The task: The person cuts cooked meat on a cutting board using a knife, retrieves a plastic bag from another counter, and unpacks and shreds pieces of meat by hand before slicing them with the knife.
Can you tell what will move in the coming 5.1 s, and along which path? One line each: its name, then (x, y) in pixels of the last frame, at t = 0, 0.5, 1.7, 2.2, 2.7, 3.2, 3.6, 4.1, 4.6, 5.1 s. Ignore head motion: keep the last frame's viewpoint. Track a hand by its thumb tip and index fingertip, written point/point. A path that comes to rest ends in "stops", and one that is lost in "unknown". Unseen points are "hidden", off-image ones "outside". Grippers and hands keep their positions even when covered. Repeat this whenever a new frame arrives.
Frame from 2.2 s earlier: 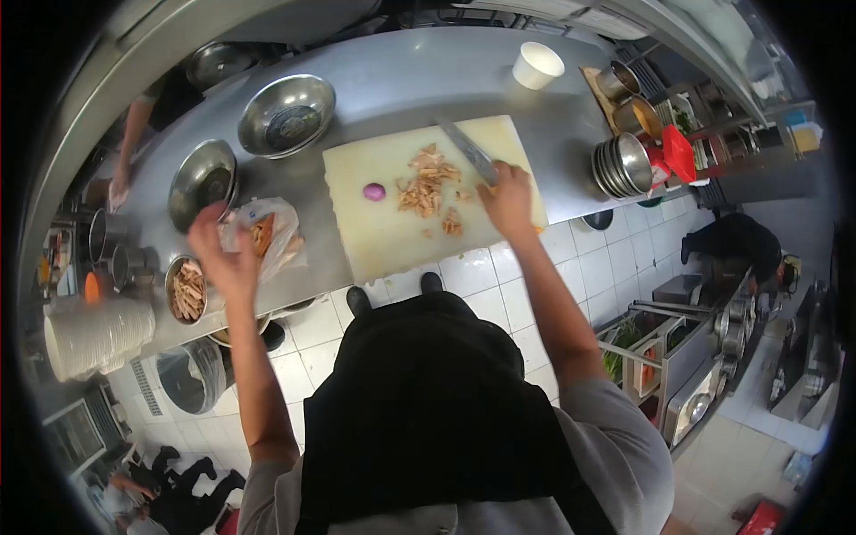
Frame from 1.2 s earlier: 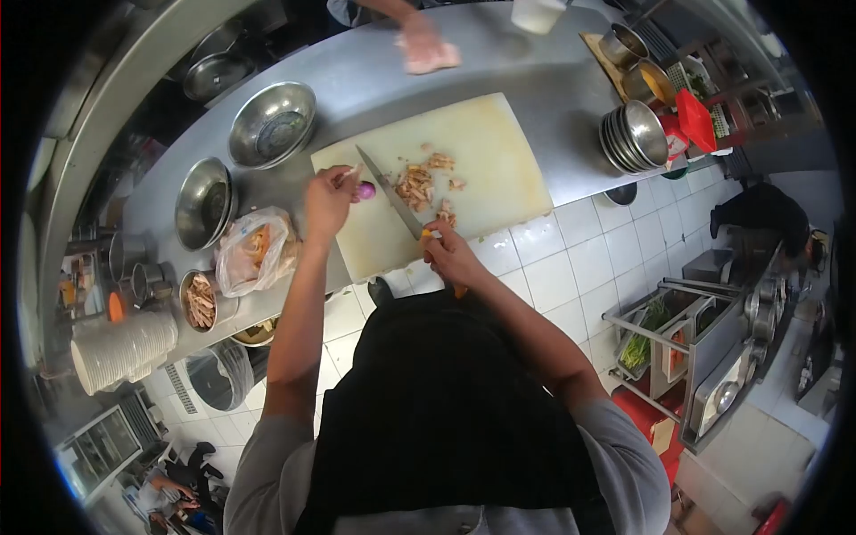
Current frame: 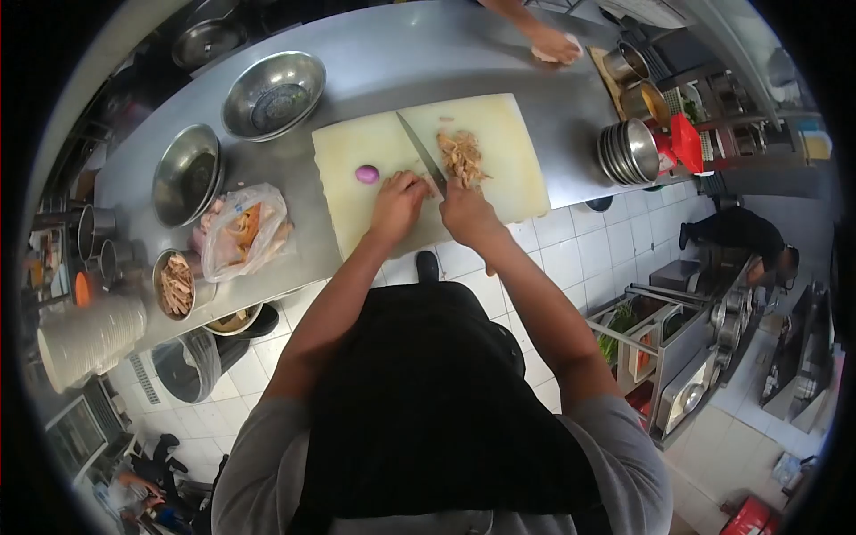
large knife with orange handle: (433, 170) (427, 168) (429, 181) (432, 170) (426, 160) (419, 166) (404, 164) (435, 187) (436, 167) (430, 163)
small piece of cooked meat: hidden hidden hidden hidden hidden hidden hidden (449, 143) (426, 189) (426, 188)
left hand: (422, 188)/(425, 187) (415, 190)/(419, 184) (398, 201)/(406, 189) (412, 196)/(419, 188) (412, 193)/(418, 187) (397, 187)/(402, 183) (452, 145)/(463, 144) (446, 146)/(441, 143) (417, 190)/(422, 183) (416, 189)/(422, 186)
right hand: (446, 197)/(455, 186) (435, 196)/(444, 183) (444, 214)/(450, 201) (444, 200)/(453, 187) (436, 182)/(445, 172) (424, 198)/(430, 179) (413, 209)/(423, 197) (442, 212)/(450, 198) (450, 195)/(458, 185) (436, 194)/(447, 178)

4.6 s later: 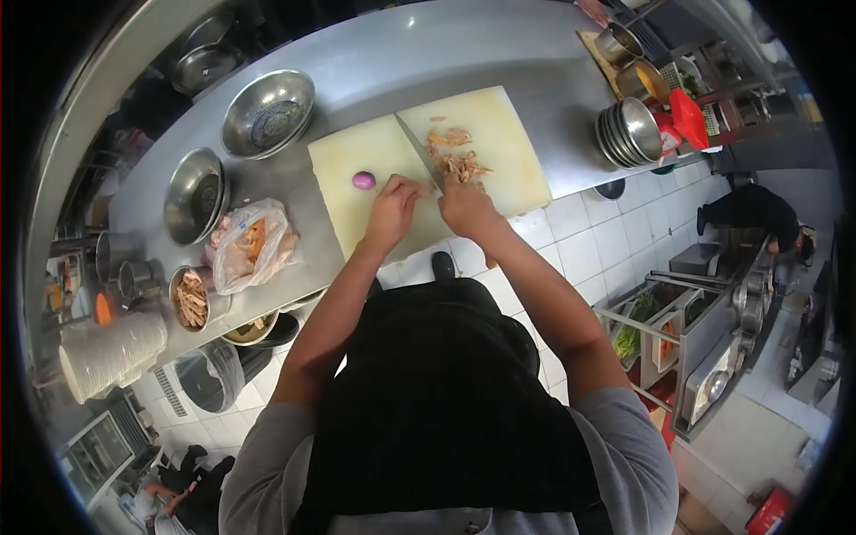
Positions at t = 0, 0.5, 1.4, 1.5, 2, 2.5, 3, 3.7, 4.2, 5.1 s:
large knife with orange handle: (431, 167) (425, 163) (496, 163) (507, 167) (437, 182) (438, 174) (426, 174) (423, 170) (458, 154) (475, 173)
pinkish piece of cooked meat: hidden hidden (461, 138) (463, 139) (422, 186) (421, 191) (422, 191) (421, 190) (416, 179) hidden
left hand: (414, 192)/(419, 184) (413, 191)/(419, 187) (454, 132)/(464, 122) (458, 138)/(467, 127) (397, 186)/(403, 177) (414, 201)/(423, 189) (417, 190)/(421, 186) (411, 190)/(418, 184) (405, 186)/(410, 181) (398, 174)/(401, 170)
right hand: (446, 193)/(455, 183) (434, 194)/(444, 176) (499, 175)/(504, 177) (514, 186)/(514, 192) (450, 212)/(457, 203) (453, 200)/(462, 189) (436, 199)/(444, 187) (431, 197)/(442, 188) (468, 167)/(474, 162) (486, 203)/(490, 195)

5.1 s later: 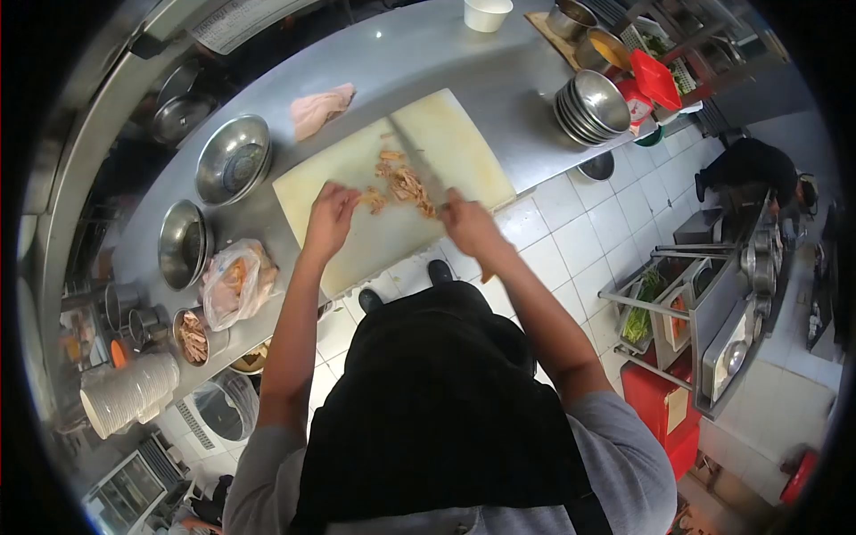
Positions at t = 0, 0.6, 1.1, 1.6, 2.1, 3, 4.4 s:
large knife with orange handle: (429, 181) (395, 190) (378, 194) (371, 185) (373, 192) (373, 208) (376, 192)
strip of cooked meat: (369, 199) (386, 212) (381, 213) (375, 204) (376, 207) hidden hidden
left hand: (353, 197)/(356, 192) (372, 219)/(378, 210) (375, 213)/(381, 209) (372, 207)/(376, 201) (371, 207)/(375, 201) (433, 183)/(434, 178) (364, 211)/(364, 206)
right hand: (444, 209)/(449, 200) (418, 207)/(423, 198) (396, 220)/(403, 211) (390, 203)/(396, 195) (391, 213)/(397, 204) (399, 239)/(405, 229) (385, 219)/(396, 208)

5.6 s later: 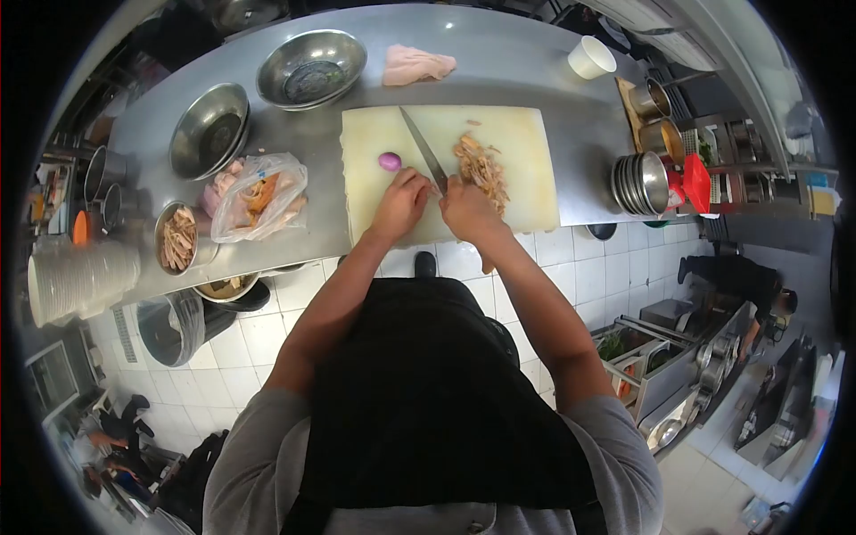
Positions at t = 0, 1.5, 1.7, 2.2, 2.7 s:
large knife with orange handle: (436, 169) (441, 162) (460, 162) (523, 164) (522, 172)
left hand: (425, 188)/(427, 185) (431, 185)/(436, 177) (430, 189)/(436, 173) (457, 201)/(444, 159) (452, 196)/(473, 143)
right hand: (444, 196)/(454, 188) (449, 197)/(460, 190) (467, 187)/(469, 181) (530, 197)/(549, 177) (481, 212)/(504, 159)

